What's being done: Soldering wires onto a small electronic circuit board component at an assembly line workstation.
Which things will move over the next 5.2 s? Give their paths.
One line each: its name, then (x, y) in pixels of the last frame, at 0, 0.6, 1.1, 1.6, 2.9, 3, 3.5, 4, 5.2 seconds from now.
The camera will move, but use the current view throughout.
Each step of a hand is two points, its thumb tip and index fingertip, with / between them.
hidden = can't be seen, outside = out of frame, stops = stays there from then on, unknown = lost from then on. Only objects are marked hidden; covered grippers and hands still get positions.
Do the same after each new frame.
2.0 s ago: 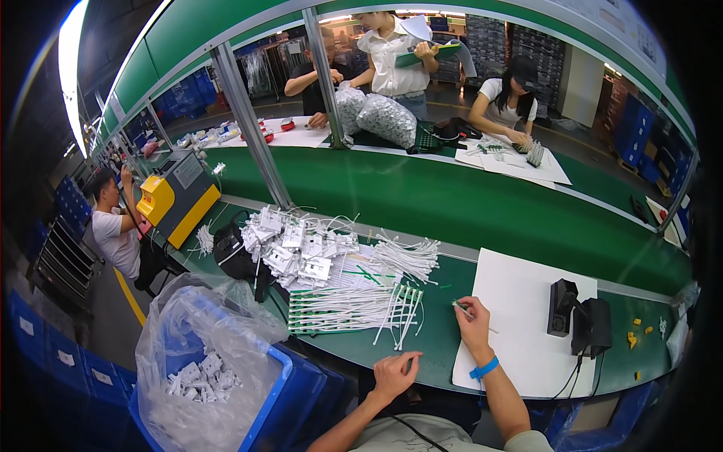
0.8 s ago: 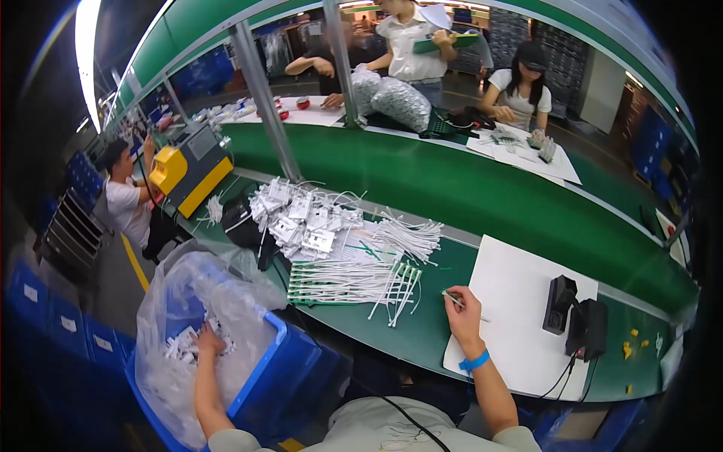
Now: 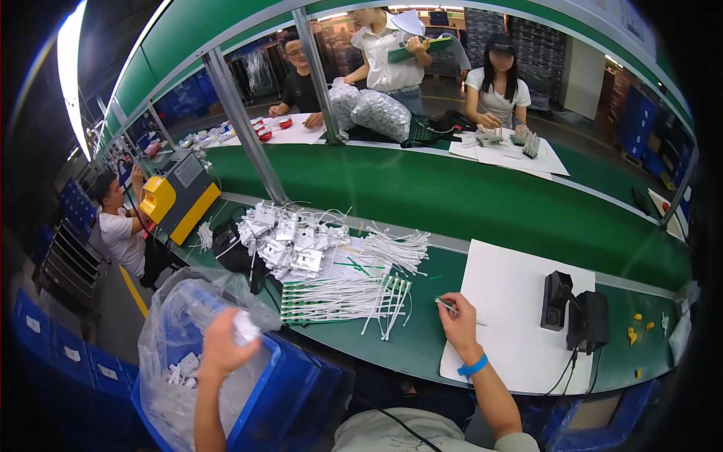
white wire with small green circuit board: (452, 309) (450, 310) (448, 311) (446, 312) (449, 306) (448, 302) (370, 296) (355, 290) (363, 279)
white plastic housing: (244, 329) (310, 350) (311, 350) (312, 348) (352, 291) (352, 289) (356, 307) (359, 309) (351, 301)
left hand: (257, 340)/(238, 316) (317, 359)/(308, 334) (322, 360)/(308, 335) (323, 359)/(310, 334) (362, 308)/(356, 278) (349, 292)/(366, 281) (349, 284)/(377, 300) (339, 276)/(373, 300) (336, 272)/(362, 279)

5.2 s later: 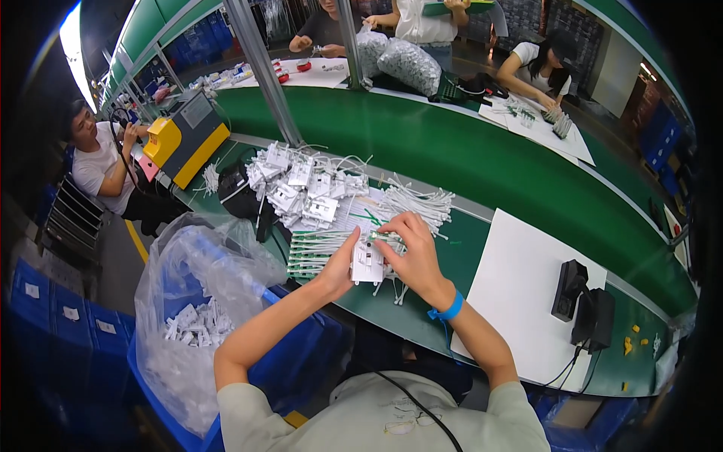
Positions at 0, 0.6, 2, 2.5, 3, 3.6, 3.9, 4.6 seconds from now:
white wire with small green circuit board: (385, 237) (381, 246) (379, 240) (387, 236) (385, 237) (382, 239) (387, 247) (446, 284)
white plastic housing: (367, 260) (367, 264) (366, 259) (372, 257) (367, 256) (361, 251) (365, 256) (412, 271)
left hand: (354, 227)/(382, 236) (354, 227)/(384, 238) (357, 227)/(378, 236) (372, 237)/(377, 241) (368, 236)/(368, 234) (367, 238)/(365, 233) (373, 244)/(372, 237) (411, 280)/(422, 248)
right hand: (380, 243)/(385, 230) (374, 251)/(377, 240) (383, 251)/(372, 240) (389, 248)/(370, 236) (385, 243)/(378, 225) (383, 234)/(381, 231) (385, 237)/(384, 236) (428, 255)/(432, 262)

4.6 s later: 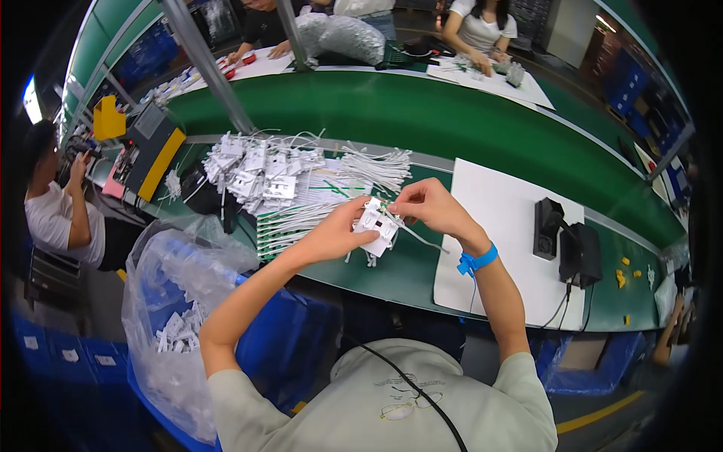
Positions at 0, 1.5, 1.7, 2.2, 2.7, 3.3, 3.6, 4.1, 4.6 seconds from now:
white wire with small green circuit board: (413, 234) (468, 252) (468, 250) (476, 256) (465, 273) (473, 276) (465, 267) stops
white plastic housing: (376, 227) (447, 250) (446, 246) (448, 247) (455, 245) (469, 247) (460, 239) stops
left hand: (376, 236)/(383, 203) (451, 266)/(436, 244) (449, 263)/(435, 241) (450, 266)/(437, 239) (440, 257)/(449, 227) (466, 269)/(476, 248) (461, 261)/(469, 241) (464, 260)/(470, 241) unknown
right hand: (389, 207)/(395, 214) (455, 233)/(466, 234) (454, 230)/(465, 232) (518, 227)/(521, 227) (555, 220)/(562, 224) (565, 227)/(571, 230) (560, 214)/(562, 221) (562, 207)/(564, 215) (566, 210)/(569, 214)

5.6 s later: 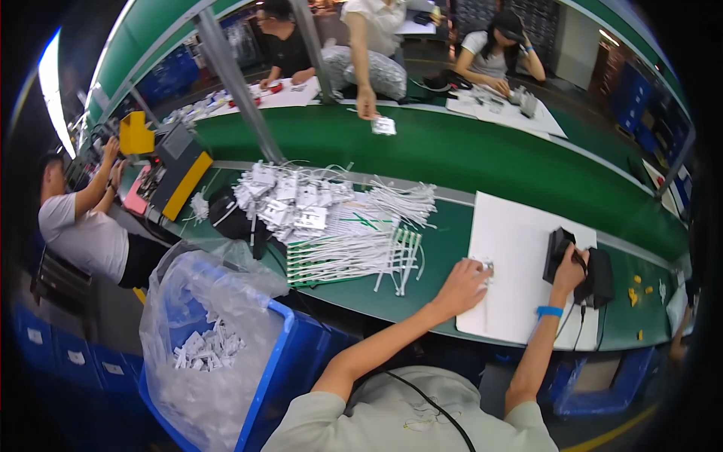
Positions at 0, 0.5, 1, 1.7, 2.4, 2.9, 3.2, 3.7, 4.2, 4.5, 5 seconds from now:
black soldering iron: (575, 254) (573, 253) (570, 252) (582, 260) (580, 232) (551, 242) (546, 248) (533, 270) (528, 269) (528, 269) (540, 265)
left hand: (482, 290)/(490, 271) (515, 290)/(531, 273) (530, 295)/(545, 274) (533, 297)/(545, 275) (482, 299)/(484, 273) (481, 300)/(488, 273) (480, 296)/(488, 273) stops
right hand: (573, 243)/(574, 251) (570, 243)/(571, 250) (567, 242)/(568, 249) (574, 247)/(577, 253) (573, 233)/(577, 229) (547, 241)/(549, 244) (545, 247)/(549, 254) (524, 269)/(532, 277) (520, 270)/(528, 277) (522, 269)/(530, 276) (541, 266)/(545, 274)

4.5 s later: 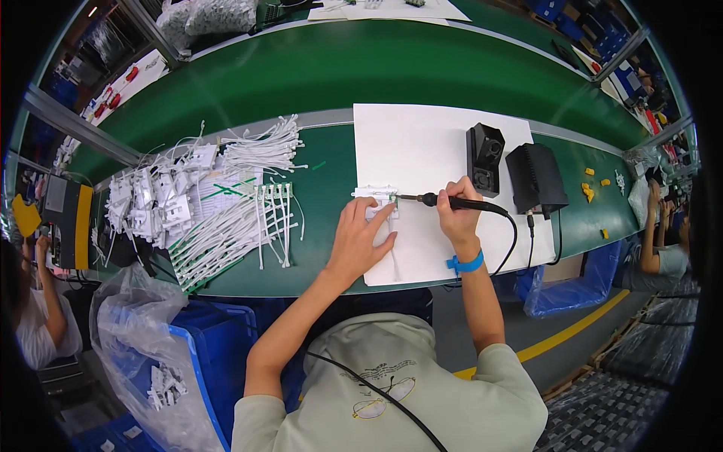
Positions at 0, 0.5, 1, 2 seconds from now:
white wire with small green circuit board: (393, 240) (392, 233) (371, 217) (368, 221)
white plastic housing: (377, 201) (377, 199) (373, 185) (374, 186)
black soldering iron: (441, 201) (458, 194) (438, 201) (430, 206)
left hand: (391, 233)/(390, 208) (389, 229)/(388, 204) (375, 207)/(373, 191) (371, 209)/(374, 192)
right hand: (437, 190)/(450, 197) (462, 182)/(470, 192) (436, 190)/(449, 197) (426, 197)/(439, 203)

